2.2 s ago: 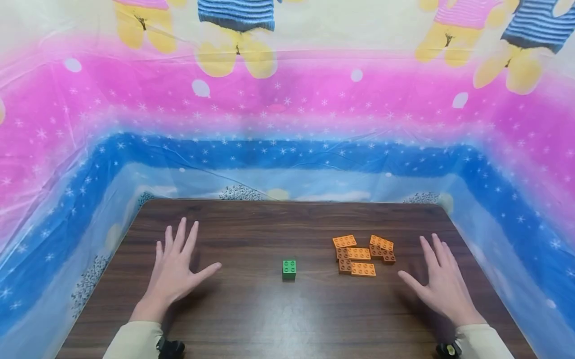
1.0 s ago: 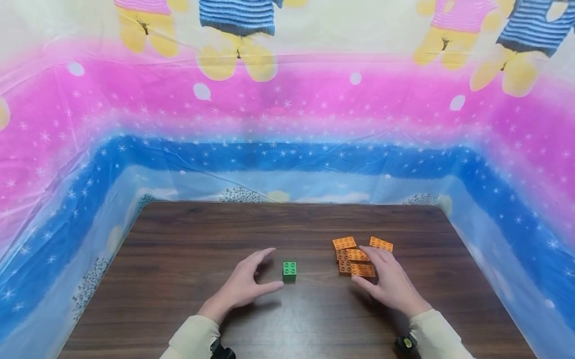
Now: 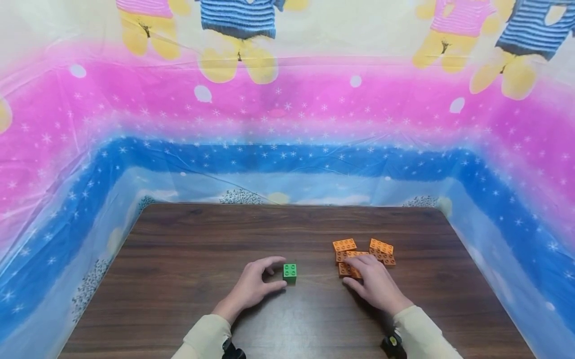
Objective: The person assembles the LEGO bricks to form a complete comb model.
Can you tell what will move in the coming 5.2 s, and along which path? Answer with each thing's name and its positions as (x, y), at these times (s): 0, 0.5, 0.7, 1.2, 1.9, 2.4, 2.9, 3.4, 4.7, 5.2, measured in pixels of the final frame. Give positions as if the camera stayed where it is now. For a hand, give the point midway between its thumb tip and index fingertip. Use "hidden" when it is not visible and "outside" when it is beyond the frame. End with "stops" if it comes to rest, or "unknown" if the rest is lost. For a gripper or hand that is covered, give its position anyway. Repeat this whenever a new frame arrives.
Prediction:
brown square LEGO brick: (344, 270) (343, 270) (344, 270) (344, 268) (339, 265) (331, 265) (324, 265) (316, 268) (299, 268) (294, 269)
right hand: (335, 265) (335, 265) (335, 266) (335, 263) (331, 259) (322, 260) (316, 261) (309, 263) (293, 264) (288, 264)

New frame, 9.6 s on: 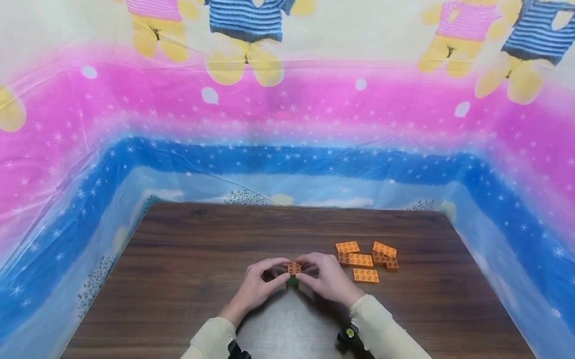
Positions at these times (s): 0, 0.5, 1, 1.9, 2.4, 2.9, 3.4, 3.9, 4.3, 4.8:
right hand: (289, 264) (289, 264) (289, 265) (289, 264) (295, 263) (317, 264) (333, 263) (347, 268) (352, 270) (355, 271)

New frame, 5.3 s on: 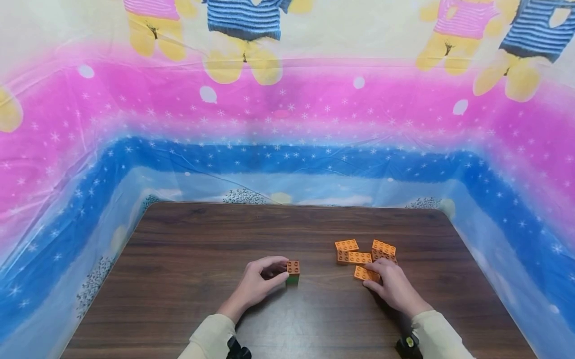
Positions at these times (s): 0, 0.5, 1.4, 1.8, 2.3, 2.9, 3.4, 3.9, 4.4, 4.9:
orange rectangular LEGO plate: (367, 274) (367, 273) (355, 269) (347, 266) (340, 264) (327, 264) (318, 264) (309, 265) (304, 265) (302, 265)
right hand: (354, 269) (354, 269) (342, 263) (335, 261) (328, 260) (316, 259) (307, 259) (299, 261) (295, 261) (292, 261)

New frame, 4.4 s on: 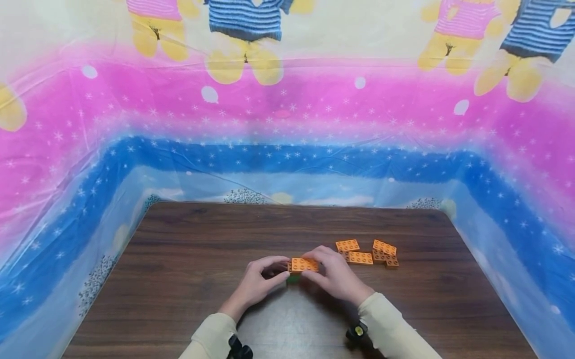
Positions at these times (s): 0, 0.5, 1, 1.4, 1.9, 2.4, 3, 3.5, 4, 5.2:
right hand: (295, 261) (293, 261) (292, 261) (291, 261) (291, 261) (291, 261) (291, 261) (290, 262) (292, 261) (334, 254)

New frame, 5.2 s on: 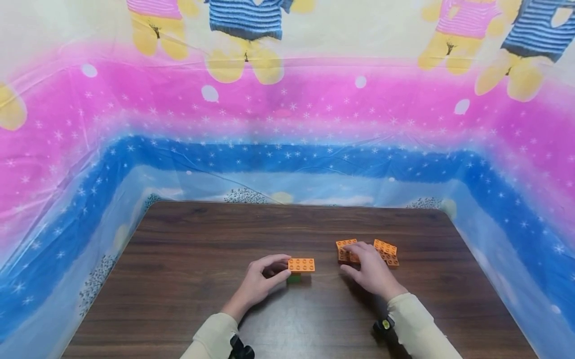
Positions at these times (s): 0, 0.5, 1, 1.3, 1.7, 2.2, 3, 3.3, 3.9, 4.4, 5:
brown square LEGO brick: (343, 256) (343, 256) (341, 259) (341, 259) (341, 259) (338, 257) (330, 255) (328, 254) (320, 254) (312, 256) (303, 259)
right hand: (334, 253) (334, 254) (331, 257) (330, 257) (329, 256) (328, 253) (320, 251) (317, 250) (311, 251) (304, 252) (294, 254)

